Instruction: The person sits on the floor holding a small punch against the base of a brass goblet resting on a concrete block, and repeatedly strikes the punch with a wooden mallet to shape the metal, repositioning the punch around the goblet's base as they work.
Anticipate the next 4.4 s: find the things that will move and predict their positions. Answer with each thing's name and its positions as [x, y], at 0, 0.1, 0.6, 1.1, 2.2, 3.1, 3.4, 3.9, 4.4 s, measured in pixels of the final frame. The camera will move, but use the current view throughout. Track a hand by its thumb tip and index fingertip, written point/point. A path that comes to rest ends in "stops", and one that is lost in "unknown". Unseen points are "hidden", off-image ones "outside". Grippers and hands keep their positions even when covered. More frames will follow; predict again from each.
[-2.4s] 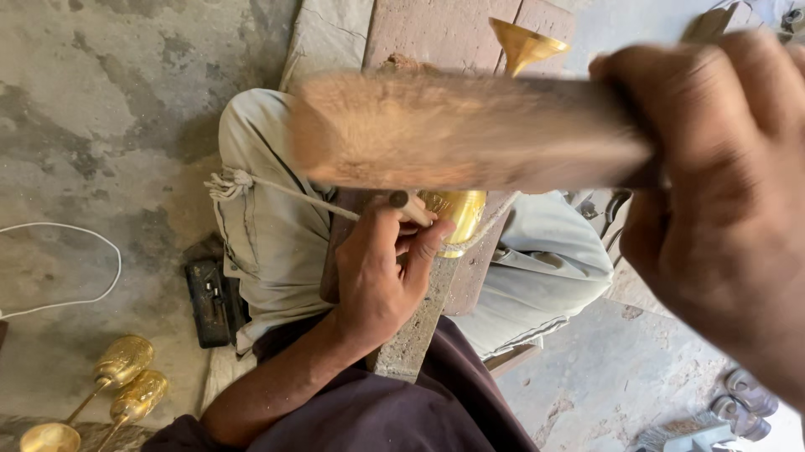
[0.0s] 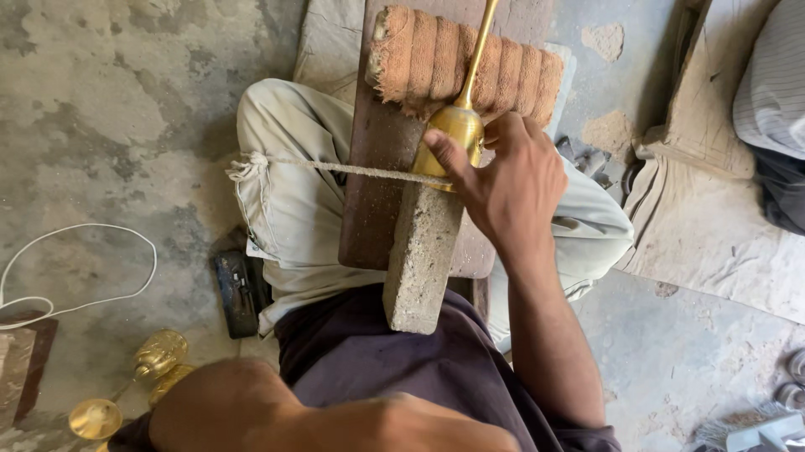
wooden mallet stick: [481, 299] [481, 299] [481, 299] [481, 299] [669, 77] [637, 0] outside outside [754, 105]
small metal punch: hidden hidden [411, 148] [426, 97] [485, 114] [444, 102] [426, 115] [408, 136] [456, 100]
brass goblet: [458, 123] [458, 123] [463, 118] [467, 108] stops
right hand: [435, 143]/[490, 144] [435, 142]/[481, 141] [467, 178]/[486, 180] [495, 256]/[518, 230] [668, 111]/[675, 69] [666, 70]/[678, 4] [663, 51]/outside [643, 92]/outside [683, 173]/[750, 105]

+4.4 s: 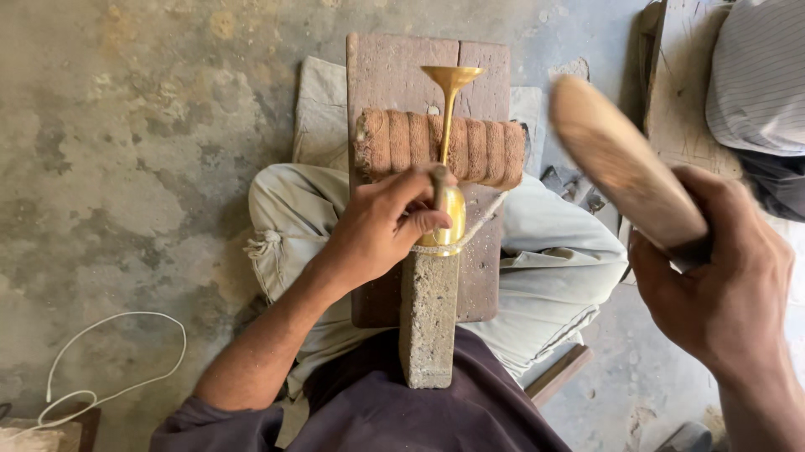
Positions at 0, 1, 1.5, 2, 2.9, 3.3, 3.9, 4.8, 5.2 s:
wooden mallet stick: [660, 201] [645, 250] [656, 269] [677, 236] [693, 196] [654, 300] [609, 310] [644, 259] [738, 137]
small metal punch: [439, 188] [465, 210] [464, 235] [416, 196] [465, 202] [495, 244] [502, 223] [480, 227] [430, 181]
left hand: [449, 216]/[443, 180] [451, 230]/[473, 215] [445, 247]/[479, 228] [440, 210]/[421, 201] [468, 232]/[470, 198] [470, 240]/[510, 238] [484, 244]/[510, 228] [457, 229]/[492, 221] [448, 206]/[434, 192]
right hand: [639, 228]/[676, 173] [620, 256]/[648, 209] [618, 276]/[642, 231] [641, 250]/[666, 193] [643, 212]/[639, 170] [579, 297]/[609, 277] [567, 309]/[594, 294] [588, 261]/[615, 239] [624, 169]/[676, 133]

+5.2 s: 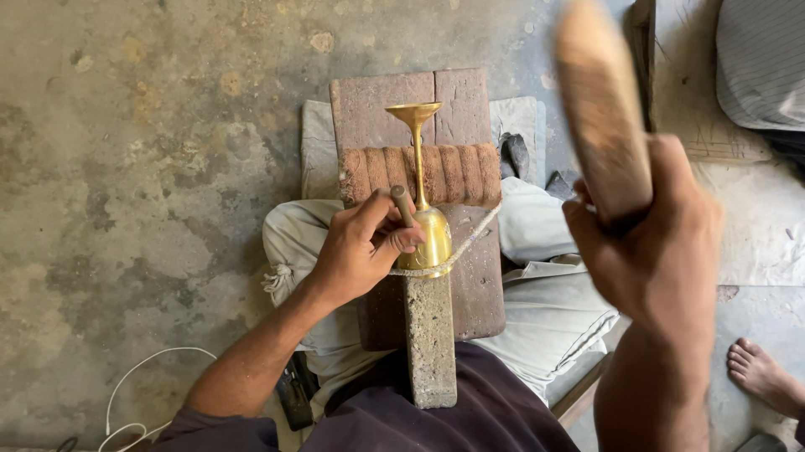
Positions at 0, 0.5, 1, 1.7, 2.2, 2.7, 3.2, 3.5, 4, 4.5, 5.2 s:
wooden mallet stick: [616, 163] [592, 186] [553, 195] [579, 174] [453, 234] [598, 201] [587, 276] [593, 298] [627, 270] [603, 218] [678, 239]
small metal punch: [405, 211] [413, 220] [370, 250] hidden hidden [441, 235] [482, 251] [478, 262] [416, 230] [447, 239] [490, 250]
left hand: [424, 233]/[410, 221] [426, 241]/[406, 225] [404, 254]/[384, 247] [407, 262]/[393, 255] [413, 266]/[406, 259] [448, 262]/[440, 231] [459, 270]/[480, 246] [446, 264]/[476, 260] [433, 249]/[421, 218] [441, 260]/[423, 238] [453, 256]/[501, 241]
right hand: [573, 185]/[614, 146] [562, 170]/[540, 149] [573, 190]/[546, 146] [441, 204]/[457, 188] [472, 206]/[450, 176] [620, 210]/[608, 176] [590, 294]/[603, 268] [590, 306]/[609, 277] [605, 287]/[633, 262] [599, 206]/[581, 176] [614, 278]/[628, 247]

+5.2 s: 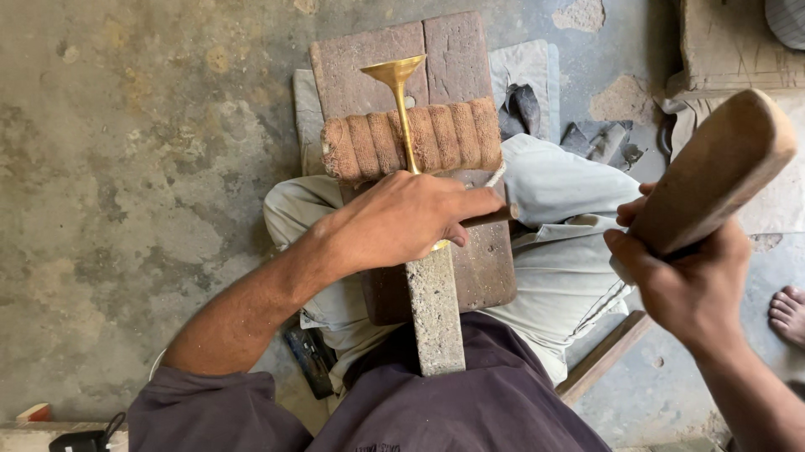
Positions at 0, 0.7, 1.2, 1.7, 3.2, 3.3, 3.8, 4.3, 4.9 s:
wooden mallet stick: [698, 188] [645, 162] [576, 163] [443, 188] [619, 167] [602, 201] [629, 220] [640, 188] [542, 164]
small metal punch: [487, 216] [453, 205] [427, 207] [375, 241] [473, 196] [482, 202] [488, 209] [421, 205] [400, 220]
brass goblet: [415, 171] [415, 171] [415, 171] [409, 198] [415, 178] stops
left hand: [448, 225]/[498, 205] [446, 228]/[457, 187] [438, 230]/[423, 196] [397, 255]/[379, 241] [462, 215]/[477, 187] [461, 215]/[486, 189] [454, 216]/[492, 194] [439, 226]/[421, 190] [422, 228]/[405, 221]
right hand: [625, 236]/[639, 201] [606, 175]/[635, 147] [592, 167]/[586, 140] [412, 219]/[443, 180] [617, 204]/[615, 165] [603, 222]/[608, 185] [598, 255]/[614, 221] [630, 218]/[655, 179] [554, 147]/[520, 111]

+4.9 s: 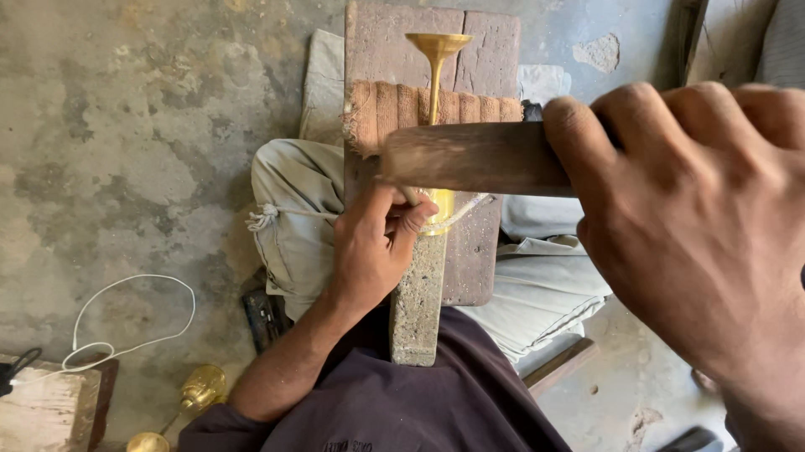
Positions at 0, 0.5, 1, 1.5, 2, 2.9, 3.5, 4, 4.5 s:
wooden mallet stick: [585, 158] [591, 184] [655, 189] [621, 181] [552, 118] [510, 155] [658, 155] [655, 172] [600, 261]
small metal punch: [410, 196] [427, 184] [446, 171] [476, 195] [402, 178] [433, 171] [454, 167] [479, 182] [501, 220]
left hand: [432, 208]/[414, 198] [429, 200]/[413, 190] [455, 195]/[449, 164] [447, 188]/[474, 180] [422, 194]/[405, 180] [413, 208]/[396, 201] [460, 197]/[450, 167] [469, 204]/[468, 173] [472, 201]/[495, 211]
right hand: [600, 145]/[579, 99] [618, 184]/[595, 134] [647, 209]/[680, 169] [622, 185]/[631, 158] [568, 129]/[558, 91] [513, 136]/[489, 87] [633, 186]/[649, 132] [610, 203]/[640, 174] [568, 264]/[593, 260]

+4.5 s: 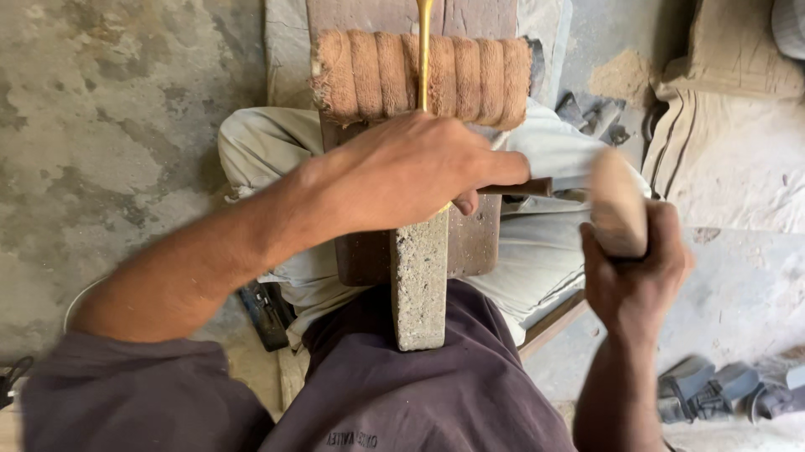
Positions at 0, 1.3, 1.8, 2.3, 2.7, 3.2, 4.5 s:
wooden mallet stick: [621, 220] [640, 293] [679, 276] [622, 252] [605, 90] [469, 77] [402, 55]
small metal punch: [513, 188] [496, 220] [480, 189] [464, 192] [411, 140] [361, 162] [369, 176]
left hand: [478, 169]/[506, 177] [468, 185]/[511, 199] [454, 185]/[485, 179] [440, 186]/[483, 177] [420, 171]/[404, 149] [387, 170]/[371, 164] [377, 174]/[366, 160]
right hand: [585, 226]/[614, 219] [567, 267]/[609, 259] [603, 263]/[650, 252] [629, 268]/[661, 235] [633, 160]/[642, 64] [496, 49]/outside [468, 36]/outside

